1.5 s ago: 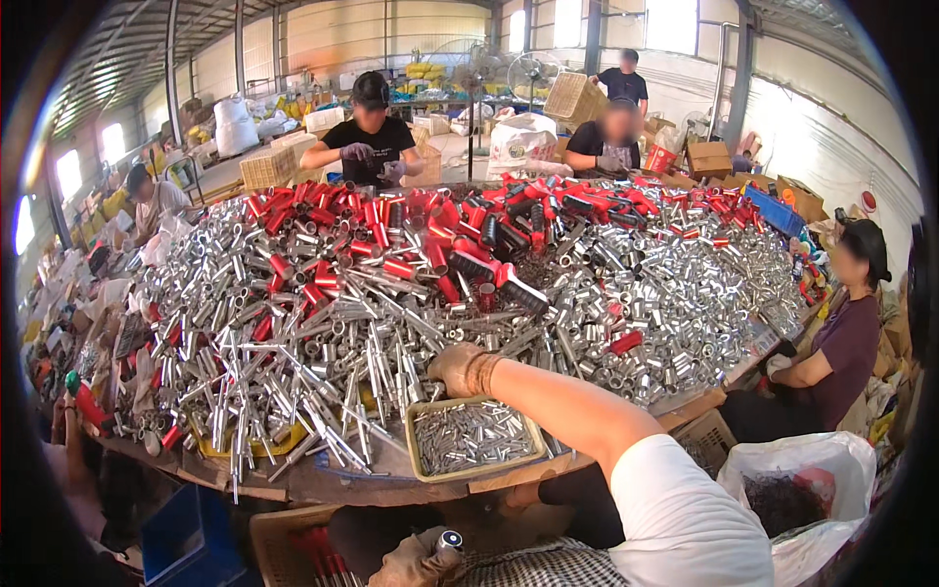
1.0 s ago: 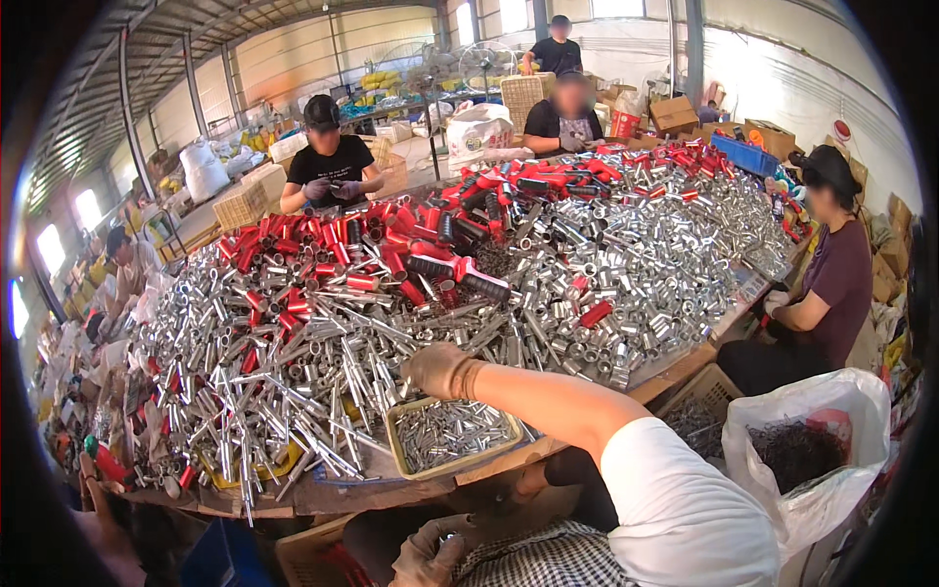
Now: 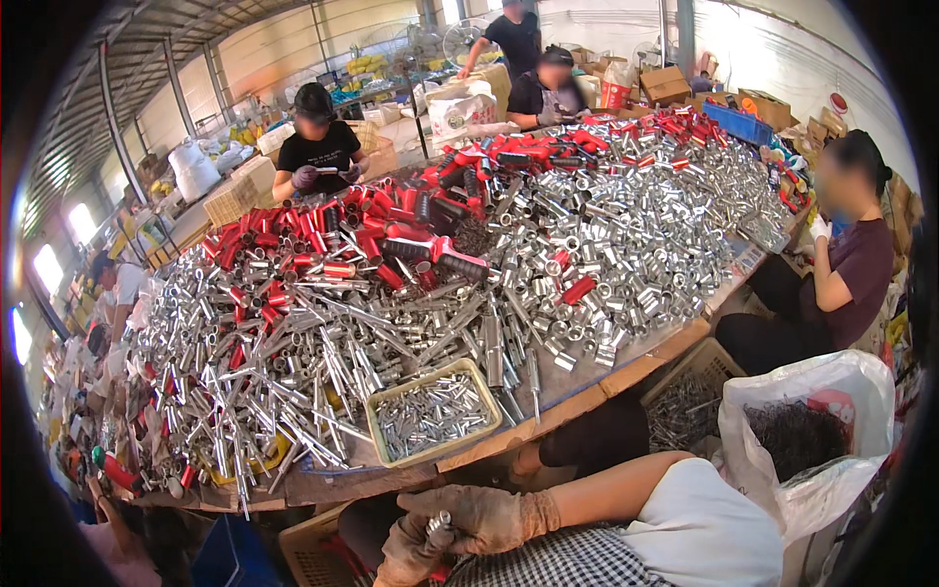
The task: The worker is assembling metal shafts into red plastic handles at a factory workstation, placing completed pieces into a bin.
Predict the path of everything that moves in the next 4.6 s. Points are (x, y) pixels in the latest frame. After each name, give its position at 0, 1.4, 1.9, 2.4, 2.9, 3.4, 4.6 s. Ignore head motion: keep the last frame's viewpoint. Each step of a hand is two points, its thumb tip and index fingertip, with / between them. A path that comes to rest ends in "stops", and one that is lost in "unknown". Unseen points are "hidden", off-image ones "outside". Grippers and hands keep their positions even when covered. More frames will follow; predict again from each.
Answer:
red-handled tool with silver metal shaft: (437, 531) (463, 527) (460, 527) (458, 521) (451, 524) (464, 531) (465, 531)
left hand: (452, 531)/(454, 513) (499, 520)/(491, 497) (500, 523)/(496, 504) (492, 516)/(489, 498) (489, 518)/(484, 501) (504, 523)/(501, 505) (504, 526)/(500, 510)
right hand: (445, 548)/(403, 498) (492, 519)/(472, 501) (488, 528)/(476, 477) (487, 506)/(476, 475) (478, 524)/(470, 484) (504, 538)/(481, 489) (516, 524)/(505, 490)

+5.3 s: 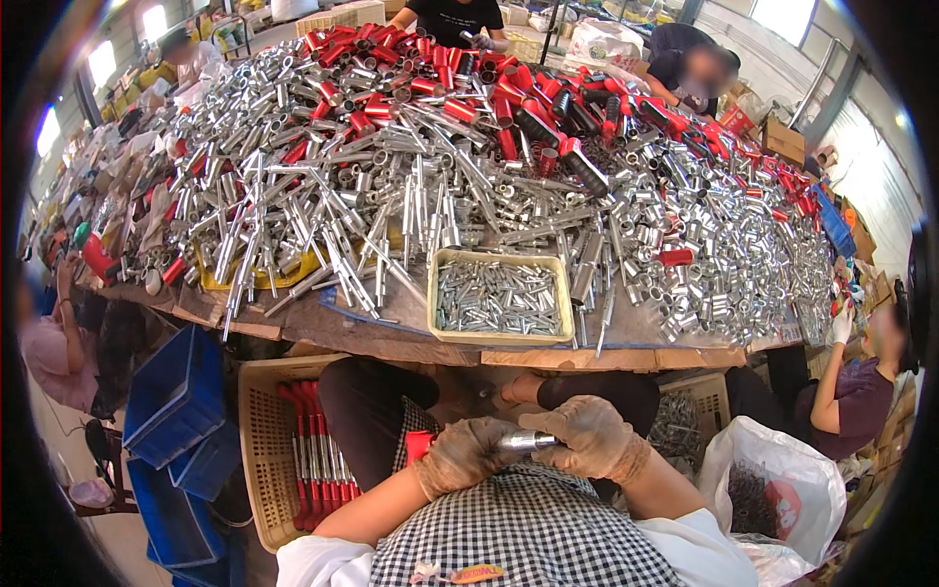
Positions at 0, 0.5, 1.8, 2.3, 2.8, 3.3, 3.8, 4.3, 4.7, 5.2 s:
red-handled tool with silver metal shaft: (478, 443) (503, 469) (494, 422) (496, 435) (506, 444) (506, 413) (509, 416) (454, 396) (518, 426) (543, 443)
left hand: (520, 453)/(519, 435) (529, 470)/(542, 441) (504, 427)/(503, 394) (506, 432)/(505, 401) (485, 407)/(467, 377) (504, 416)/(508, 392) (508, 429)/(510, 402) (419, 372)/(430, 394) (485, 410)/(504, 413) (526, 443)/(537, 425)
right hand: (531, 455)/(533, 421) (501, 493)/(473, 450) (466, 418)/(480, 420) (475, 465)/(481, 450) (494, 467)/(481, 436) (488, 409)/(493, 409) (487, 423)/(488, 413) (513, 439)/(497, 404) (561, 441)/(551, 434) (543, 424)/(540, 416)

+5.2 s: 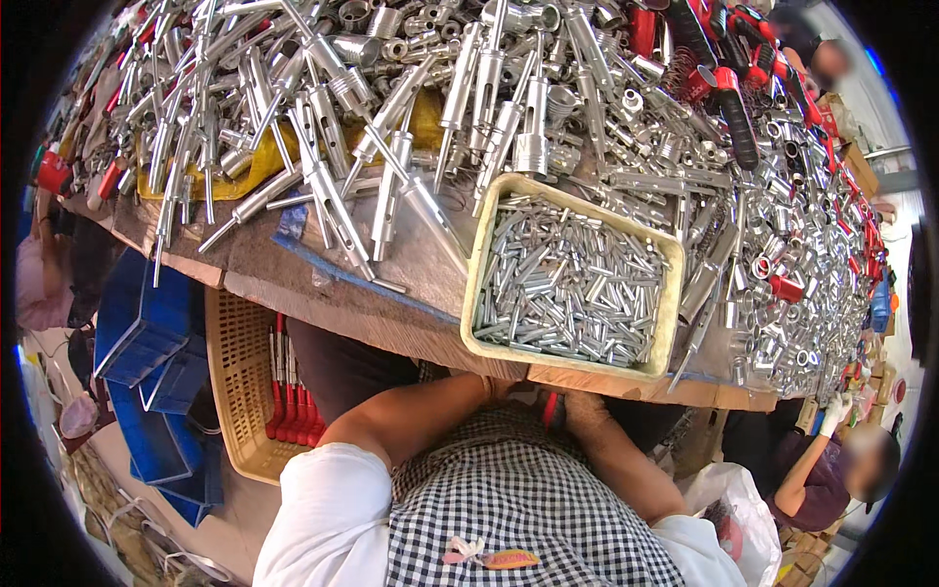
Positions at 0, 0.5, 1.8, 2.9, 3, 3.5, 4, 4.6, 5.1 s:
red-handled tool with silver metal shaft: (549, 402) (559, 380) (563, 394) (546, 374) (546, 373) (539, 372) (540, 371) stops
left hand: (529, 391)/(547, 374) (537, 383)/(552, 362) (552, 382)/(559, 357) (537, 364)/(544, 344) (533, 367)/(541, 347) (516, 373)/(525, 336) (518, 371)/(526, 334) (527, 362)/(530, 335) (524, 376)/(535, 341)
right hand: (557, 385)/(555, 372) (556, 381)/(553, 369) (553, 378)/(556, 375) (534, 393)/(535, 381) (535, 395)/(538, 382) (524, 397)/(523, 366) (522, 397)/(524, 362) (525, 397)/(527, 374) (532, 396)/(532, 383)

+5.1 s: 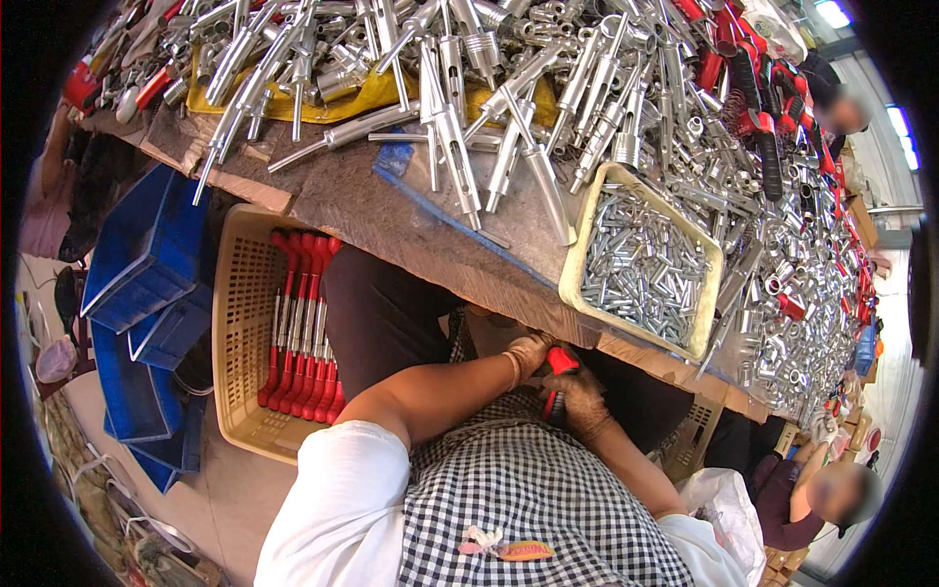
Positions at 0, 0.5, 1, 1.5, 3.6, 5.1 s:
left hand: (530, 369)/(544, 335) (529, 377)/(551, 338) (551, 368)/(570, 342) (526, 379)/(556, 333) (479, 342)/(492, 325) (518, 320)/(544, 327)
right hand: (551, 384)/(549, 371) (557, 391)/(557, 370) (570, 386)/(567, 384) (563, 380)/(558, 373) (543, 304)/(552, 296) (606, 417)/(583, 383)

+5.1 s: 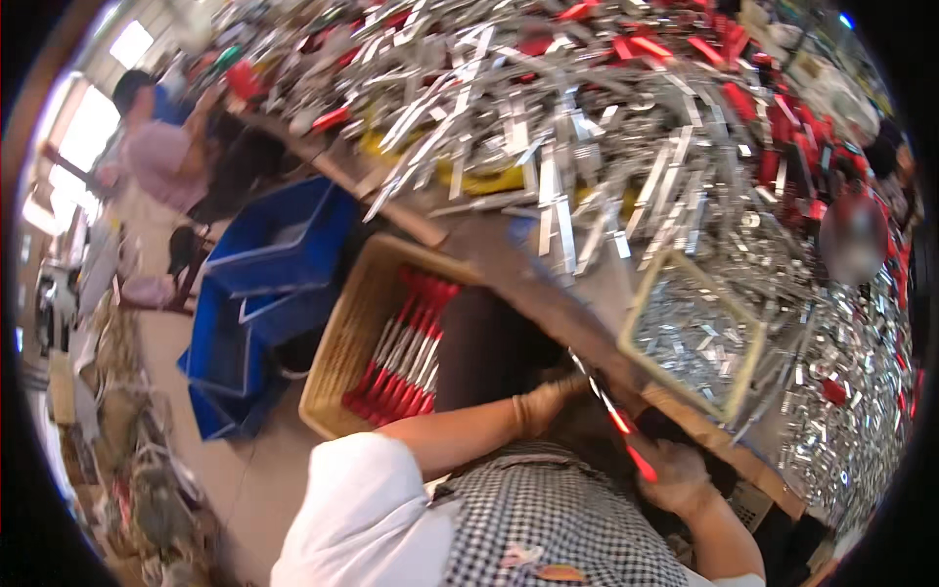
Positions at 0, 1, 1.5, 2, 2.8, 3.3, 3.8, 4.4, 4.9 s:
red-handled tool with silver metal shaft: (616, 418) (479, 411) (473, 400) (507, 412) (532, 457) (581, 425) (548, 504) (592, 485) (582, 477)
left hand: (590, 375)/(611, 387) (363, 299)/(382, 349) (349, 287)/(366, 324) (460, 293)/(466, 328) (353, 272)/(371, 340) (442, 201)/(491, 239) (332, 515)/(401, 482) (473, 277)/(479, 366) (422, 209)/(434, 311)
right hand: (645, 479)/(633, 444) (582, 469)/(542, 453) (570, 455)/(536, 442) (549, 470)/(538, 443) (614, 502)/(568, 483) (626, 499)/(622, 446) (605, 473)/(566, 461) (595, 532)/(637, 491) (615, 557)/(606, 480)

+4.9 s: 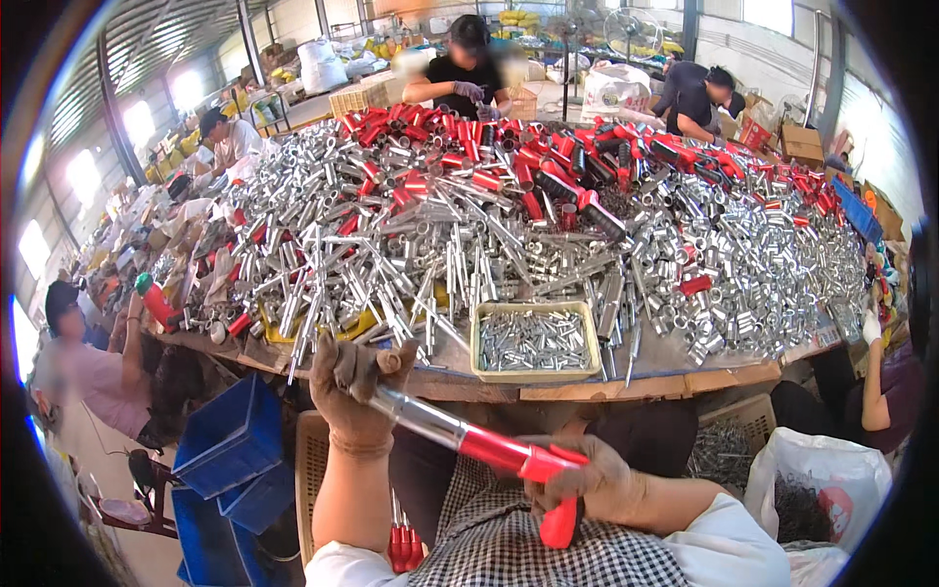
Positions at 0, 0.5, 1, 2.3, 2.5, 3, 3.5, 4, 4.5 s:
red-handled tool with silver metal shaft: (469, 440) (453, 467) (469, 442) (357, 471) (359, 490) (382, 486) (376, 496) (379, 504) (384, 505)
left hand: (310, 334)/(334, 381) (299, 364)/(324, 410) (348, 334)/(370, 381) (373, 484)/(364, 478) (372, 502)/(372, 505) (386, 470)/(370, 472) (383, 473)/(383, 480) (380, 449)/(365, 451) (397, 458)/(393, 454)
right hand: (550, 486)/(512, 450) (535, 488)/(474, 496) (555, 469)/(501, 471) (415, 438)/(414, 405) (442, 396)/(441, 363) (464, 404)/(457, 376) (447, 398)/(446, 375) stops

